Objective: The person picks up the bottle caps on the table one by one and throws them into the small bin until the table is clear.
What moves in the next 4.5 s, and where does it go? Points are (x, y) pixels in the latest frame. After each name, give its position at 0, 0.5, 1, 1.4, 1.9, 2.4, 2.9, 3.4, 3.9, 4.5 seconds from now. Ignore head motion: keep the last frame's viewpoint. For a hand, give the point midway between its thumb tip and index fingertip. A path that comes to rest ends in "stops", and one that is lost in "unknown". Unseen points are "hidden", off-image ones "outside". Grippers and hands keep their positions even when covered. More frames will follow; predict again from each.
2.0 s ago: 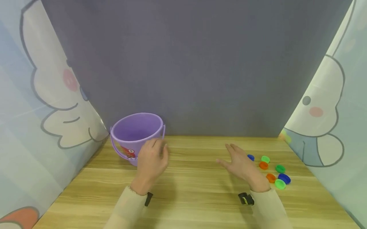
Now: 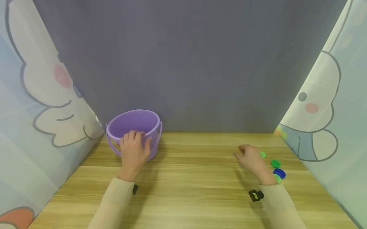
purple plastic bucket: (134, 134) (134, 134) (134, 134) (135, 134) (135, 135) (135, 134) (136, 134) (140, 135) (143, 136) (148, 137)
pale translucent blue bottle cap: hidden (241, 164) (241, 164) (243, 161) (242, 161) (240, 161) (239, 160) (237, 156) (234, 156) (232, 153)
left hand: (144, 139) (142, 137) (143, 136) (143, 135) (143, 136) (142, 137) (141, 139) (142, 141) (143, 143) (149, 145)
right hand: (238, 153) (245, 161) (246, 165) (245, 167) (246, 167) (246, 166) (243, 166) (241, 160) (237, 159) (234, 156)

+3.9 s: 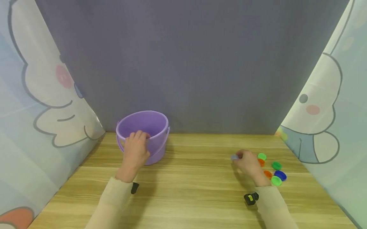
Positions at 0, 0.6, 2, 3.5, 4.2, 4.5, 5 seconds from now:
purple plastic bucket: (143, 137) (149, 138) (156, 140) (163, 141) (169, 142) (171, 143) (173, 144)
pale translucent blue bottle cap: (235, 157) (232, 154) (228, 147) (225, 144) (225, 143) stops
left hand: (143, 144) (149, 146) (155, 148) (158, 151) (163, 153) (165, 153) (167, 154)
right hand: (237, 160) (234, 157) (230, 148) (227, 146) (226, 144) stops

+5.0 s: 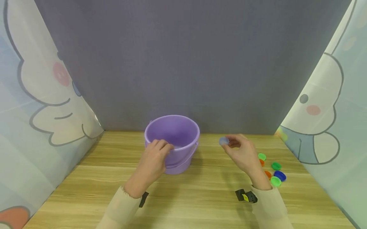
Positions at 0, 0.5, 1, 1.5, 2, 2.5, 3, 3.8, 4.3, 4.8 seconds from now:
purple plastic bucket: (173, 143) (176, 145) (180, 146) (184, 147) (187, 149) (189, 150) (192, 152) (196, 154) (198, 155) (199, 156)
pale translucent blue bottle cap: (224, 141) (223, 140) (224, 140) (224, 139) (224, 137) (222, 138) (217, 140) (214, 141) stops
left hand: (166, 154) (168, 156) (171, 158) (173, 159) (176, 160) (178, 162) (181, 165) (185, 168) stops
right hand: (225, 143) (225, 143) (225, 142) (226, 141) (226, 140) (224, 141) (219, 143) (216, 144) (214, 144) (213, 144)

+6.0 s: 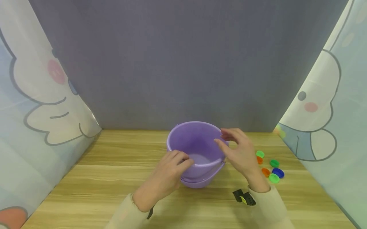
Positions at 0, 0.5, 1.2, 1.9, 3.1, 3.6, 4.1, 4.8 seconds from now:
right hand: (219, 138) (230, 135) (240, 133) (242, 131) (243, 139) (244, 144) (247, 146) (247, 150)

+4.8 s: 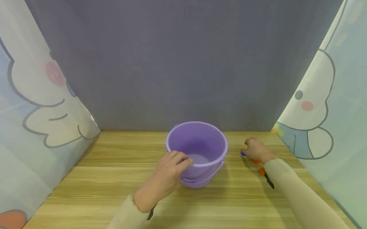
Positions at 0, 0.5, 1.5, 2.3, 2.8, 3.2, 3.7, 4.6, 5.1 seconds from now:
small dark blue bottle cap: (244, 153) (244, 152) (243, 151) (241, 149) (239, 148) (238, 149) (237, 148) (233, 148) (231, 146)
right hand: (247, 150) (247, 154) (248, 157) (244, 153) (241, 152) (240, 152) (239, 151) (234, 149) (233, 147)

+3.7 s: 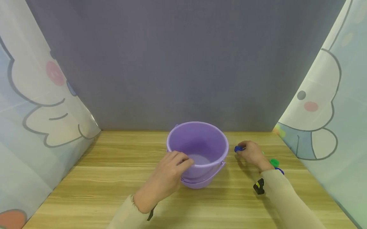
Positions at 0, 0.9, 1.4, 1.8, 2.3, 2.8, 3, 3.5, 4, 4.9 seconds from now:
small dark blue bottle cap: (238, 149) (234, 148) (232, 146) (232, 145) (232, 142) (233, 139) (233, 138) (234, 136) (233, 136) (228, 136)
right hand: (240, 151) (236, 150) (235, 148) (234, 146) (235, 144) (236, 140) (235, 139) (235, 138) (235, 137) (230, 139)

